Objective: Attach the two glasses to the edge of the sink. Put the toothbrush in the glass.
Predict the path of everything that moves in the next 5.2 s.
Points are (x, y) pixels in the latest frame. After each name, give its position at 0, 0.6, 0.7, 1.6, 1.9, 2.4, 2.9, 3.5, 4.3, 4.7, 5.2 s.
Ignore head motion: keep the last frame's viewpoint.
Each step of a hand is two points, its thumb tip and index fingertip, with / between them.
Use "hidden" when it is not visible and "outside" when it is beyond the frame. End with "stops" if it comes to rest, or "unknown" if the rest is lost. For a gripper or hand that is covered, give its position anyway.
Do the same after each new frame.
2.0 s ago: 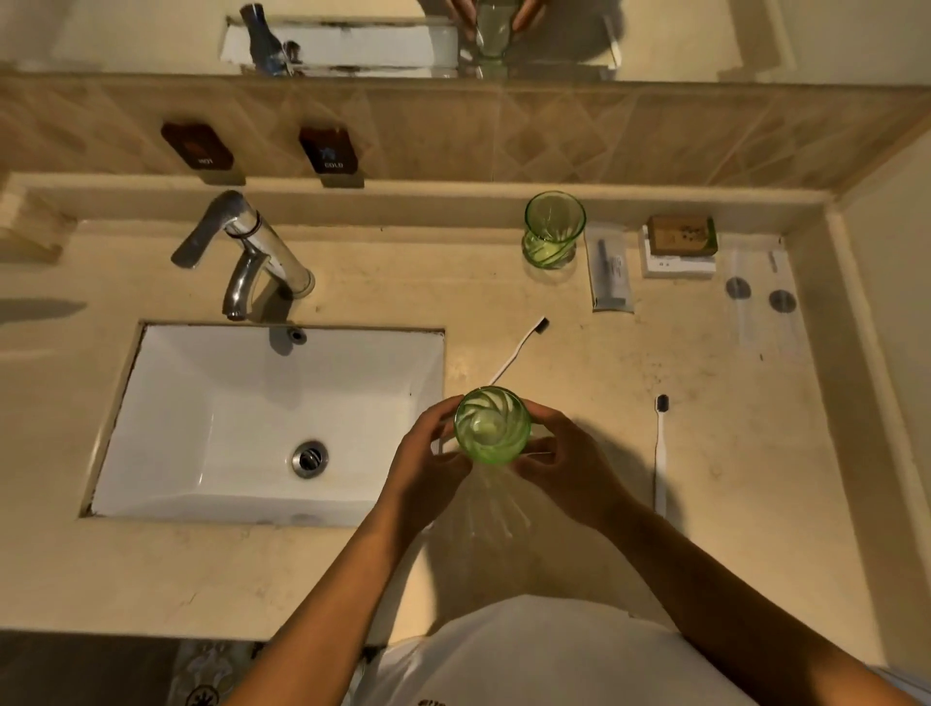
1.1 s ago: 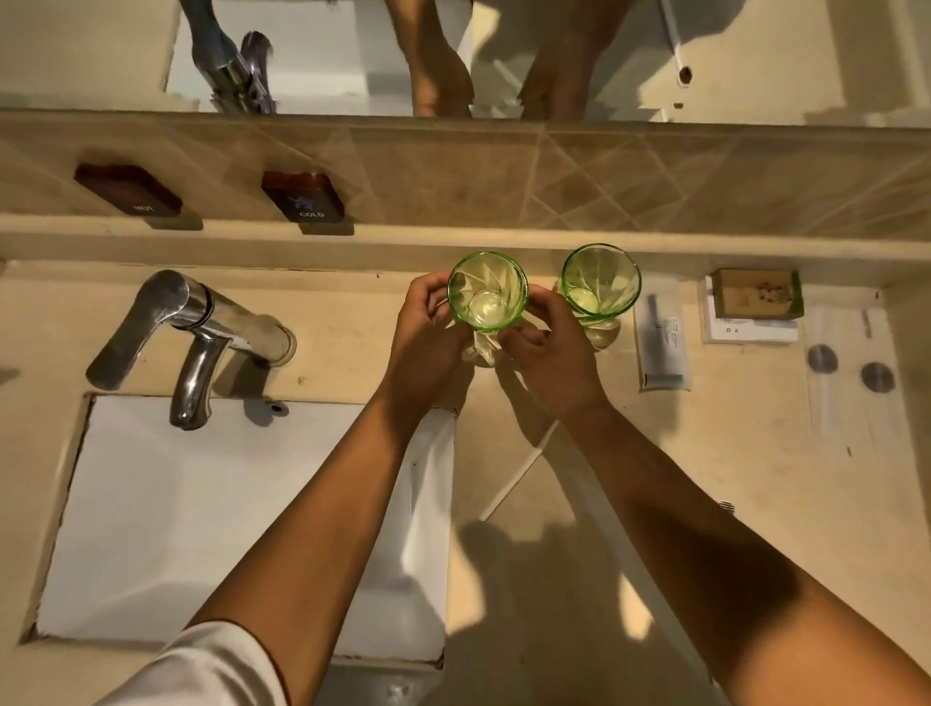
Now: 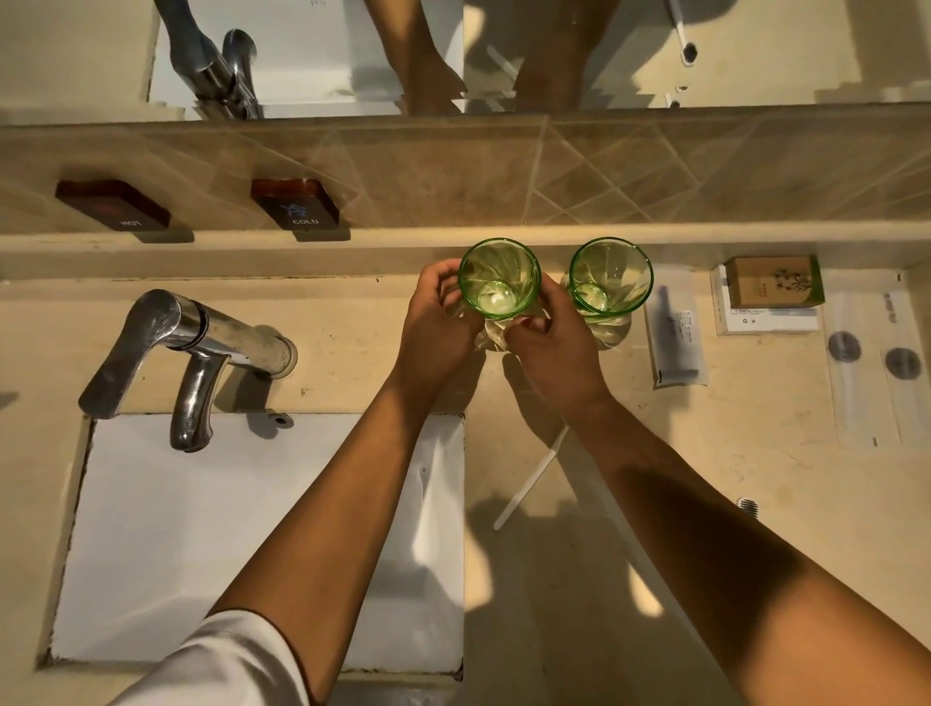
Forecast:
white toothbrush with black bristles: (748, 508) (748, 508) (748, 508) (748, 508) (748, 508) (701, 554) (675, 464) (671, 235) (630, 242) stops
left hand: (490, 311)/(463, 272) (489, 309)/(464, 271) (487, 312)/(464, 272) (540, 493)/(549, 482) (674, 588)/(678, 574) (708, 598)/(705, 560) (596, 487)/(588, 470) (552, 396)/(547, 365) (544, 393)/(545, 365) stops
right hand: (515, 329)/(526, 276) (508, 327)/(510, 284) (507, 326)/(509, 282) (678, 478)/(668, 459) (784, 579)/(786, 567) (748, 586)/(754, 580) (721, 497)/(725, 504) (699, 259)/(703, 257) (646, 251)/(642, 253) stops

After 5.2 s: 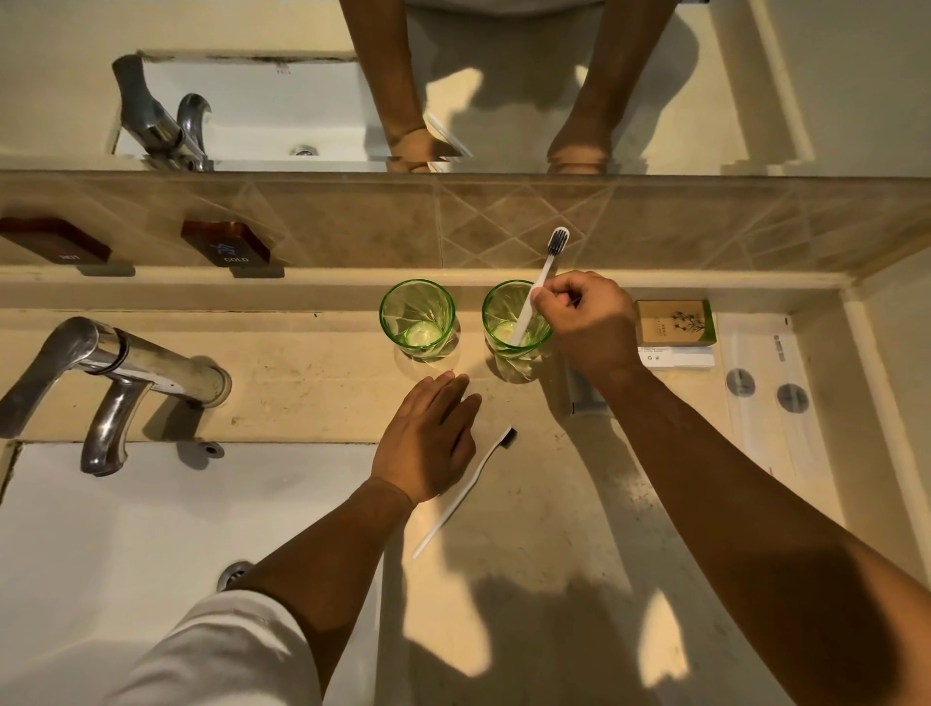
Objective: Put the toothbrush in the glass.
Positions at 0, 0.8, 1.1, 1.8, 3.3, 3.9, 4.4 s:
white toothbrush with black bristles: (538, 287) (555, 284) stops
white toothbrush with black bristles: (464, 492) (464, 492) (464, 492) (464, 492) (442, 335) (465, 273) (435, 289)
left hand: (466, 424)/(470, 396) (466, 425)/(469, 395) (466, 427)/(469, 395) (462, 422)/(468, 398) (336, 380)/(330, 368) (334, 373)/(329, 356) (335, 371)/(327, 355)
right hand: (543, 287)/(542, 297) (550, 294)/(552, 298) (554, 294)/(556, 296) (525, 421)/(532, 420) (434, 347)/(432, 335) (450, 287)/(448, 278) (435, 287)/(437, 300)

